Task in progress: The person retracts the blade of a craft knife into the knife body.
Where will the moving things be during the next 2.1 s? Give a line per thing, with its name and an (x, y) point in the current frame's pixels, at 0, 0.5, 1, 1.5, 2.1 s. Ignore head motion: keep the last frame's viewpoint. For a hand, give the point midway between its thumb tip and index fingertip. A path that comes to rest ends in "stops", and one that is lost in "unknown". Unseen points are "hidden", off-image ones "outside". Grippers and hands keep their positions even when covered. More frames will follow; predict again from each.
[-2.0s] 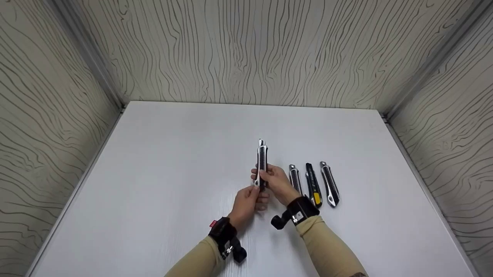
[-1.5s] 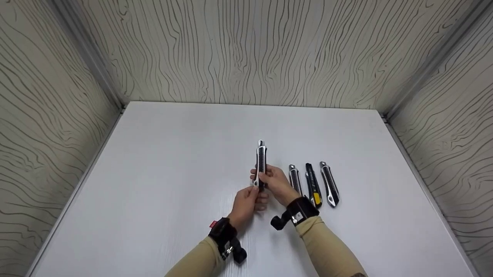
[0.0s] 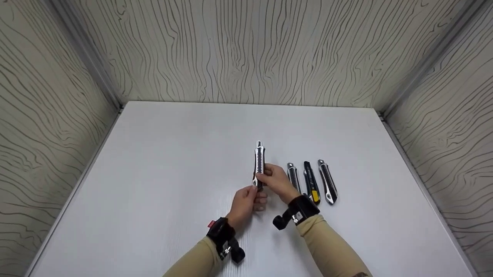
silver and black craft knife: (260, 165) (267, 170) (271, 178) (271, 183) (273, 185)
left hand: (266, 196) (274, 202) (271, 204) (262, 200) (263, 200)
right hand: (263, 178) (272, 182) (277, 187) (276, 194) (279, 194)

